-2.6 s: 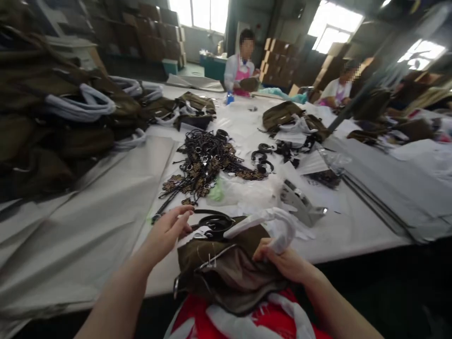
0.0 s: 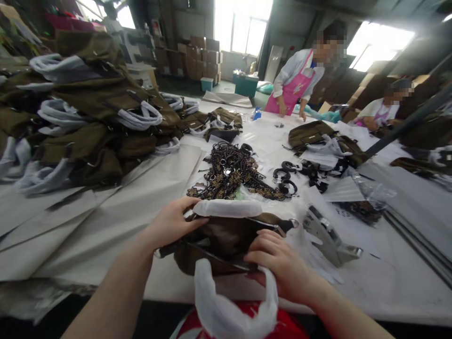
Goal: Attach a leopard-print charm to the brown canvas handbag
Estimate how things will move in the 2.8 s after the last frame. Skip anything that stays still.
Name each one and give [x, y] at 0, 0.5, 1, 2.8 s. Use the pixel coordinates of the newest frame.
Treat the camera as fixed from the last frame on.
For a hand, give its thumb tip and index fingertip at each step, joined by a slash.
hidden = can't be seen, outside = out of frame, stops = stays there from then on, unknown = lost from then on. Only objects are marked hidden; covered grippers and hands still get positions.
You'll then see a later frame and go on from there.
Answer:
brown canvas handbag with white-wrapped handles: [222, 243] [221, 260] [225, 259] [235, 238]
left hand: [206, 220]/[206, 209] [199, 238]/[205, 227] [198, 249]/[213, 238] [219, 240]/[217, 226]
right hand: [252, 274]/[244, 267] [263, 317]/[240, 283] [284, 188]/[283, 193] [178, 207]/[180, 200]

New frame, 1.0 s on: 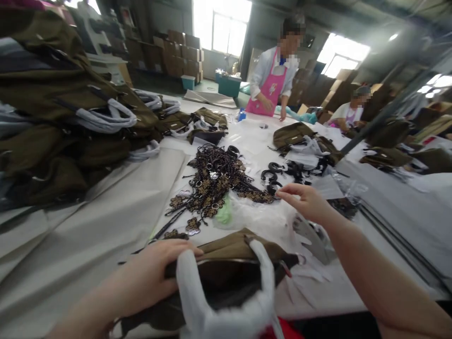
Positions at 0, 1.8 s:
brown canvas handbag with white-wrapped handles: [219, 281] [229, 255]
left hand: [187, 274]/[204, 257] [211, 260]/[208, 243]
right hand: [277, 195]/[276, 199] [157, 237]/[160, 227]

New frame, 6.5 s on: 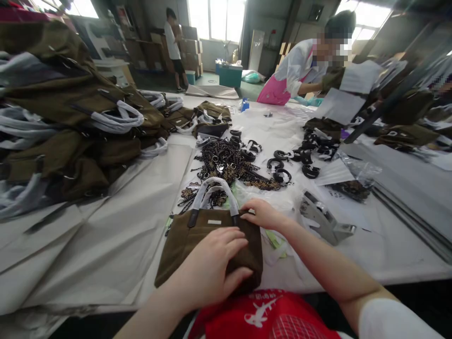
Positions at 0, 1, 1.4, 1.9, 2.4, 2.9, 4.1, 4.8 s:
brown canvas handbag with white-wrapped handles: [205, 250] [207, 251] [207, 251] [207, 251] [207, 251] [207, 251] [207, 251] [214, 253]
leopard-print charm with braided cord: hidden [257, 183] [268, 178] [238, 243] [240, 265] [252, 267] [269, 260] [251, 236]
right hand: [242, 216]/[239, 214] [266, 191]/[265, 187] [266, 171]/[269, 176] [262, 228]/[260, 235] [269, 242]/[270, 252] [265, 242]/[260, 237] [259, 239]/[261, 246] [246, 220]/[247, 225]

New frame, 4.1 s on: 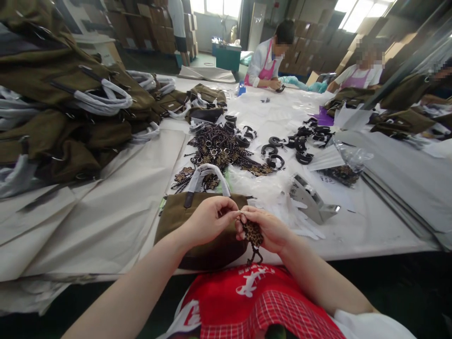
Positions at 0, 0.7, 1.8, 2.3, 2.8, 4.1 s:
brown canvas handbag with white-wrapped handles: [201, 231] [204, 231] [212, 217] [201, 230] [198, 231] [205, 233]
leopard-print charm with braided cord: [252, 232] [239, 214] [242, 213] [238, 215] [237, 213] [231, 206]
left hand: [240, 210]/[238, 215] [224, 174]/[220, 176] [229, 179]/[226, 187] [219, 174]/[221, 182] [218, 174]/[220, 182] [219, 181]/[224, 187]
right hand: [243, 214]/[245, 221] [235, 200]/[236, 205] [237, 201]/[236, 204] [234, 199]/[235, 204] [231, 198]/[233, 204] [231, 189]/[228, 194]

